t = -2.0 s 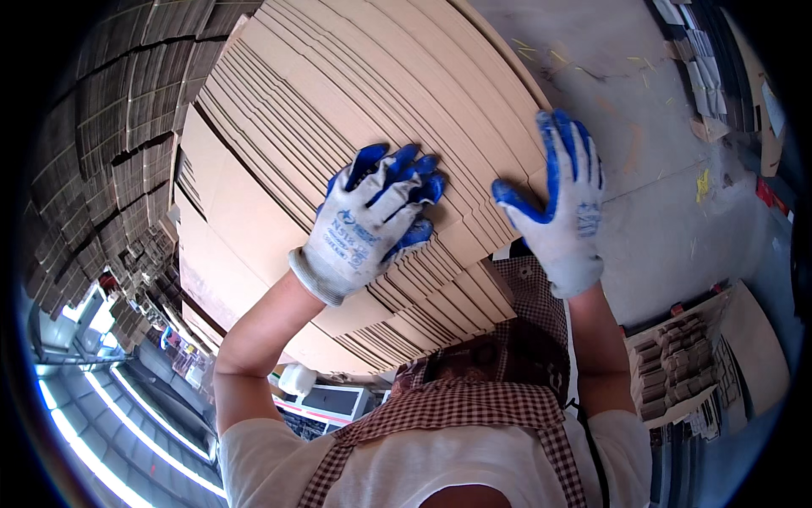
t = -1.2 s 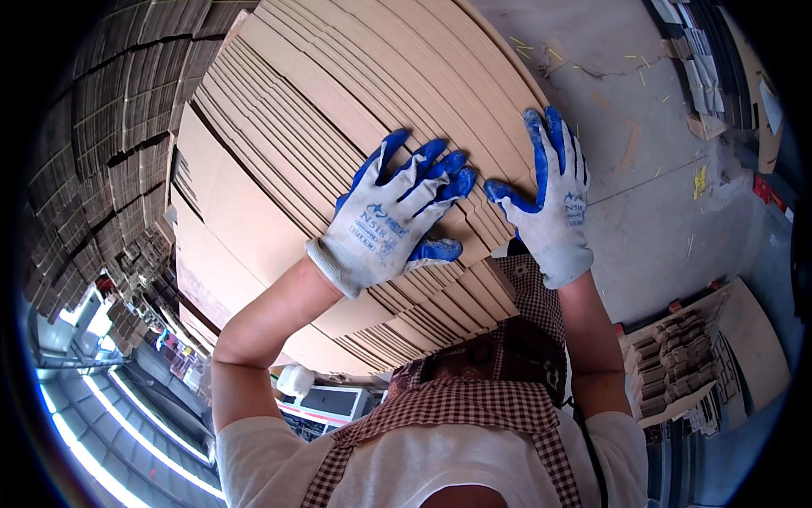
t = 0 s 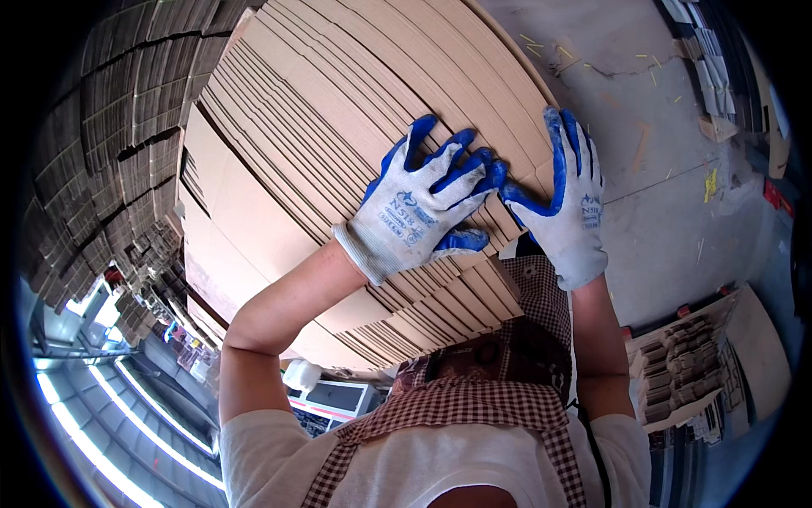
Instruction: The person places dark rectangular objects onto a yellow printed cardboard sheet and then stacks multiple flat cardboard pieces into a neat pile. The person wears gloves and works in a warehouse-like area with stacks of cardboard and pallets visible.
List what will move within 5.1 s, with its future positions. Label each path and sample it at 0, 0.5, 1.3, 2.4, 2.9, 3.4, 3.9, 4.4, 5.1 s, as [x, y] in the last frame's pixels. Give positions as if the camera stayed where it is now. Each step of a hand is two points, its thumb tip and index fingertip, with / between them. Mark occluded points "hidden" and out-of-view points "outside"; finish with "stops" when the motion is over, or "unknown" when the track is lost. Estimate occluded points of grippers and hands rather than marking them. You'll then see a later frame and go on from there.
fanned stack of flat brown cardboard sheets: [390, 144] [392, 149] [393, 147] [381, 162] [380, 160] [380, 167] [387, 165] [362, 168] [353, 176]
left hand: [478, 242]/[498, 175] [475, 249]/[496, 180] [445, 222]/[456, 185] [460, 221]/[469, 194] [458, 224]/[466, 197] [449, 228]/[456, 196] [400, 227]/[421, 202] [391, 223]/[412, 205] [369, 228]/[390, 215]
right hand: [506, 188]/[552, 112] [510, 189]/[558, 116] [490, 192]/[527, 119] unknown

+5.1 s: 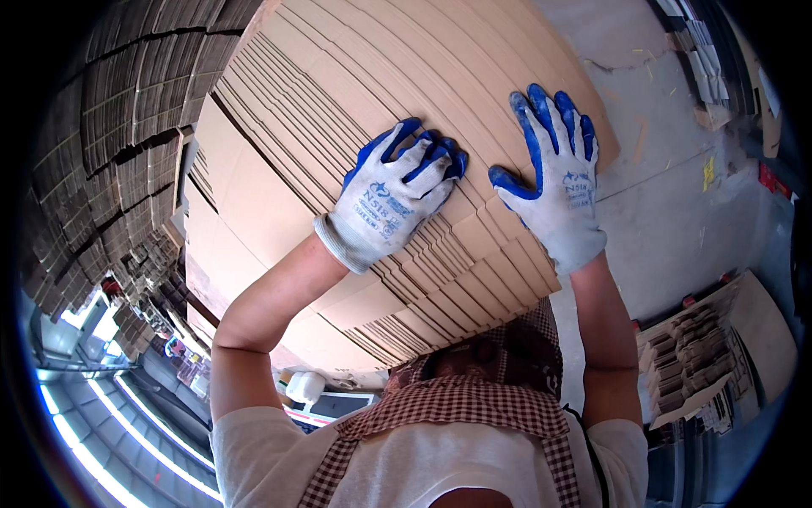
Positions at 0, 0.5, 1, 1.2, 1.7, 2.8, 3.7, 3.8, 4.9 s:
fanned stack of flat brown cardboard sheets: [412, 137] [412, 155] [406, 150] [395, 153] [394, 157] [417, 164] [407, 162] [408, 162] [396, 168]
left hand: [425, 194]/[450, 178] [373, 159]/[393, 128] [417, 186]/[443, 170] [413, 184]/[438, 174] [407, 196]/[425, 190] [372, 151]/[386, 118] [374, 150]/[376, 124] [375, 150]/[377, 123] [395, 249]/[394, 216]
right hand: [500, 171]/[517, 98] [495, 230]/[509, 181] [490, 205]/[505, 156] [488, 205]/[501, 155] [490, 207]/[503, 156] [466, 287]/[480, 250] [471, 266]/[466, 254] [473, 266]/[467, 253] [451, 210]/[468, 150]

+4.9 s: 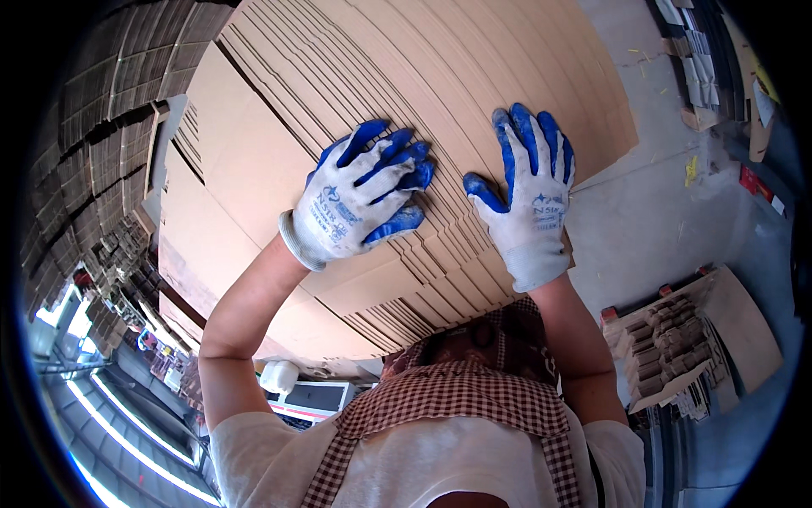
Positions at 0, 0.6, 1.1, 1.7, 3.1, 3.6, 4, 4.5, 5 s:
fanned stack of flat brown cardboard sheets: [416, 130] [421, 132] [423, 134] [423, 133] [410, 132] [399, 128] [396, 121] stops
left hand: [409, 222]/[411, 183] [422, 218]/[422, 181] [461, 241]/[472, 162] [452, 253]/[461, 167] [443, 172]/[475, 153] [449, 179]/[483, 159] [287, 8]/outside outside outside
right hand: [471, 181]/[500, 117] [479, 163]/[500, 105] [480, 165]/[502, 105] [485, 162]/[502, 108] [483, 158]/[499, 108] [486, 169]/[500, 113] [483, 170]/[502, 112] [481, 170]/[501, 111] [487, 175]/[507, 111]

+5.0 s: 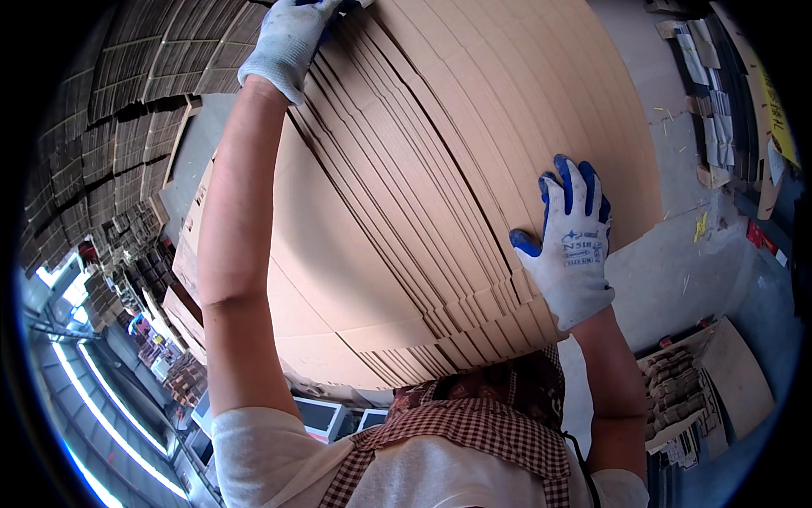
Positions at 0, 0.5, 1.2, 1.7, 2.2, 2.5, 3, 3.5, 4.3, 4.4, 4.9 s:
fanned stack of flat brown cardboard sheets: [454, 175] [465, 166] [474, 169] [473, 176] [468, 181] [469, 181] [468, 182] [461, 194] [441, 195] [438, 195] [427, 208]
left hand: outside outside [383, 0]/outside [478, 223]/[501, 218] [488, 236]/[505, 211] [466, 226]/[507, 196] [467, 218]/[483, 213] [432, 279]/[468, 235] [465, 234]/[468, 222] [460, 236]/[466, 227] [419, 243]/[428, 218]
right hand: [523, 234]/[551, 178] [519, 224]/[545, 170] [521, 224]/[548, 171] [516, 222]/[545, 168] [512, 226]/[541, 171] [514, 225]/[543, 170] [510, 224]/[539, 172] [507, 226]/[535, 170] [496, 225]/[523, 172] [491, 226]/[518, 173] [471, 232]/[503, 176]

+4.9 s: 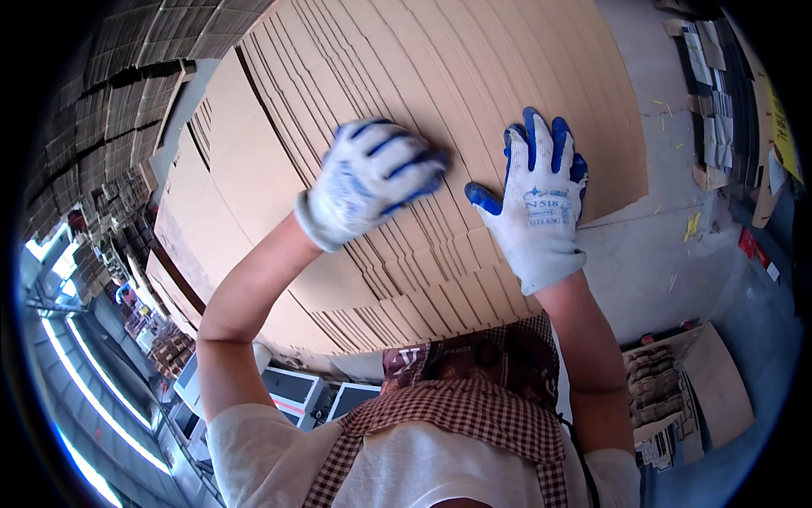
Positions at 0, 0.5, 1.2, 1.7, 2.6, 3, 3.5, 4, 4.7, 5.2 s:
fanned stack of flat brown cardboard sheets: [434, 155] [406, 193] [443, 188] [445, 189] [447, 196] [448, 198] [442, 197] [441, 196] [437, 195] [436, 201]
left hand: [421, 192]/[435, 163] [380, 241]/[385, 212] [437, 288]/[464, 216] [447, 289]/[479, 211] [432, 285]/[449, 214] [438, 287]/[462, 223] [429, 291]/[454, 226] [440, 283]/[466, 219] [429, 286]/[456, 218] [416, 289]/[434, 229]
right hand: [478, 187]/[517, 130] [430, 225]/[462, 175] [482, 214]/[511, 162] [487, 216]/[514, 169] [466, 222]/[499, 175] [474, 221]/[502, 175] [473, 223]/[506, 170] [482, 222]/[501, 176] [480, 217]/[501, 169] [447, 235]/[472, 185]

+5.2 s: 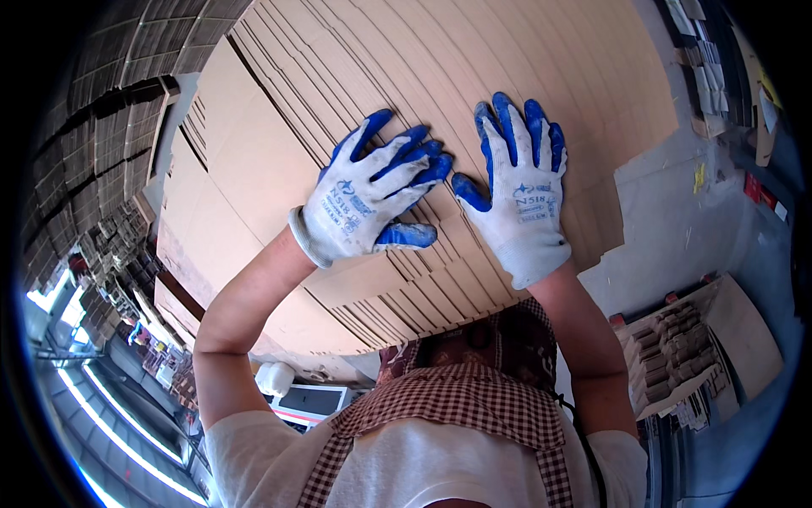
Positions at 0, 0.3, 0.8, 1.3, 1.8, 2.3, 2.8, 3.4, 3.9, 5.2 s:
fanned stack of flat brown cardboard sheets: [441, 135] [444, 137] [437, 138] [428, 142] [441, 145] [437, 150] [406, 137] [374, 108] [384, 104] [401, 121]
left hand: [432, 239]/[443, 165] [436, 241]/[447, 173] [429, 250]/[443, 179] [431, 284]/[453, 222] [446, 279]/[468, 217] [429, 282]/[447, 225] [347, 158]/[356, 114] [255, 6]/outside outside [374, 151]/[396, 142]

